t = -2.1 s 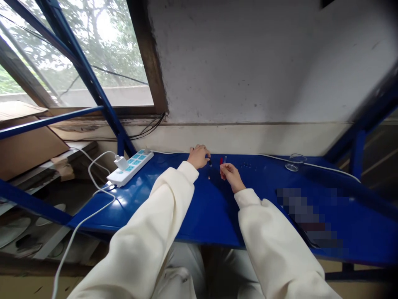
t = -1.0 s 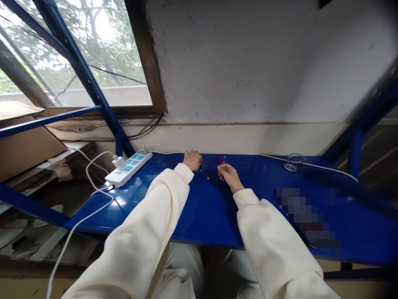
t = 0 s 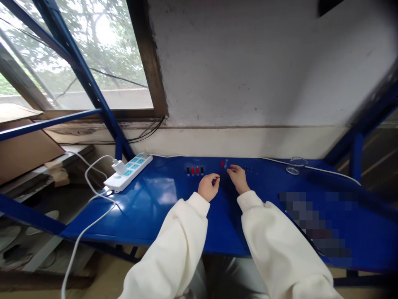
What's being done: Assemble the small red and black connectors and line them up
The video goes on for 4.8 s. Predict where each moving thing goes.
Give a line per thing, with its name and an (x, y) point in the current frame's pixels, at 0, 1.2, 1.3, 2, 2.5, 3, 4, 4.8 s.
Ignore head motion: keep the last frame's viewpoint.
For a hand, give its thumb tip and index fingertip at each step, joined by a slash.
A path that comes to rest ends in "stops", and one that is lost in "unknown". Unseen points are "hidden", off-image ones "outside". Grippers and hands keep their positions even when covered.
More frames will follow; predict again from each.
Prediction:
red connector sleeve: (223, 164) (216, 174) (213, 173) (214, 172) (216, 175) (216, 174) (207, 171) (207, 170)
left hand: (217, 180)/(220, 178) (214, 176)/(216, 172) (212, 175)/(213, 171) (211, 173)/(210, 171) (216, 177)/(215, 175) (201, 170)/(202, 169) (208, 173)/(208, 179) (211, 178)/(210, 184)
right hand: (227, 169)/(229, 166) (219, 176)/(217, 177) (218, 175)/(216, 175) (221, 174)/(217, 172) (219, 177)/(217, 172) (214, 176)/(215, 176) (212, 178)/(213, 176) (218, 180)/(217, 181)

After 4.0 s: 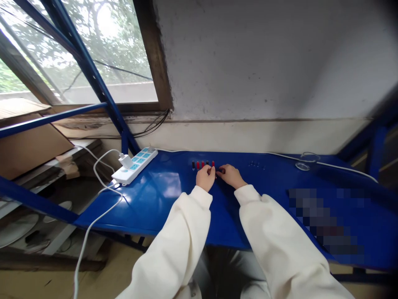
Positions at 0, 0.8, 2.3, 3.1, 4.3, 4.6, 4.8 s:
red connector sleeve: (213, 165) (213, 165) hidden (224, 167) (218, 167) (216, 167) (221, 169)
left hand: (214, 168)/(214, 173) (217, 173)/(216, 178) (215, 168)/(214, 159) (221, 167)/(220, 166) (215, 163)/(216, 166) (213, 162)/(214, 167) (218, 164)/(217, 168)
right hand: (218, 173)/(219, 170) (225, 174)/(223, 176) (224, 175)/(222, 177) (232, 164)/(230, 173) (231, 164)/(230, 174) (237, 161)/(233, 171) (230, 163)/(227, 169)

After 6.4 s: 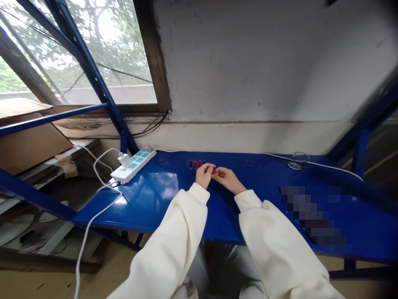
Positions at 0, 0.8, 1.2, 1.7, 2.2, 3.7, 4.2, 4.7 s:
red connector sleeve: (214, 171) (227, 157) (225, 158) stops
black connector sleeve: (204, 163) (204, 163) (204, 163) (204, 163) hidden (216, 168) stops
left hand: (213, 165)/(215, 167) (220, 177)/(221, 178) (220, 177)/(222, 178) (220, 177)/(222, 178) (210, 171)/(205, 157) (216, 166)/(216, 168) (213, 164)/(214, 174) (211, 162)/(210, 174)
right hand: (212, 177)/(215, 176) (226, 160)/(227, 161) (224, 161)/(225, 161) (227, 163)/(226, 162) (228, 166)/(230, 163) (225, 164)/(224, 173) (223, 165)/(223, 174) (221, 166)/(223, 175)

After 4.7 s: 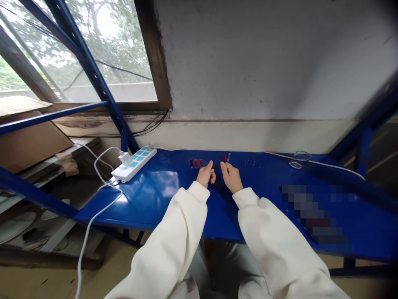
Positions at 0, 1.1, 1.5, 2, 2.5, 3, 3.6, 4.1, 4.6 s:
black connector sleeve: (215, 167) (211, 164) (218, 167) (216, 168) (223, 165) (224, 160) stops
clear connector insert: hidden (220, 161) (217, 162) hidden hidden hidden hidden (229, 159) (229, 159)
left hand: (212, 161)/(211, 173) (208, 159)/(208, 169) (219, 165)/(216, 169) (215, 163)/(216, 166) (215, 166)/(215, 170) (221, 173)/(219, 180) (220, 173)/(219, 180) (221, 173)/(219, 180) (209, 168)/(204, 158)
right hand: (222, 165)/(224, 174) (227, 163)/(224, 160) (225, 163)/(223, 161) (217, 170)/(217, 171) (223, 167)/(225, 168) (225, 162)/(227, 163) stops

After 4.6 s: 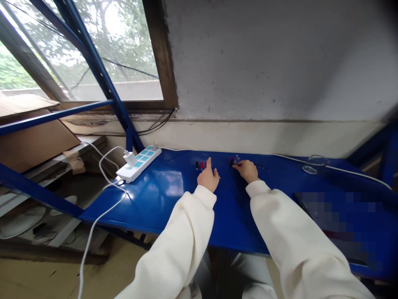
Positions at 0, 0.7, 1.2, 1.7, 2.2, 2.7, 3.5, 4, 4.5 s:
red connector sleeve: (205, 164) (208, 166) (227, 170) (222, 167) (222, 171) (219, 176) (234, 165) stops
left hand: (216, 170)/(210, 159) (209, 167)/(210, 163) (226, 168)/(225, 167) (217, 164)/(218, 164) (220, 166)/(222, 167) (214, 164)/(218, 166) (222, 174)/(225, 173) (222, 176)/(226, 174) (222, 177)/(224, 170)
right hand: (234, 166)/(237, 166) (228, 171)/(228, 175) (233, 166)/(230, 174) (241, 164)/(236, 171) (225, 170)/(225, 172) (217, 179)/(221, 180) (233, 168)/(234, 169) (234, 169)/(235, 169) (236, 169)/(237, 170)

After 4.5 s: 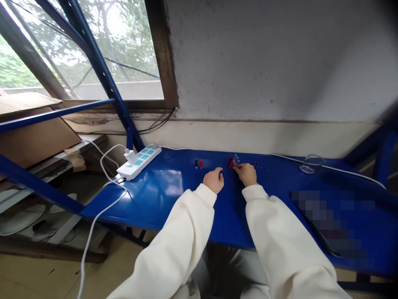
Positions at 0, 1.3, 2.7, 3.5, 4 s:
red connector sleeve: (201, 164) (223, 165) (219, 169) (232, 167) (232, 166)
left hand: (221, 175)/(223, 168) (220, 165)/(221, 164) (218, 163)/(219, 166) (220, 170)/(222, 171) (220, 168)/(220, 167)
right hand: (234, 168)/(236, 169) (229, 163)/(227, 171) (219, 173)/(219, 174) (232, 170)/(233, 171) (231, 169)/(233, 171)

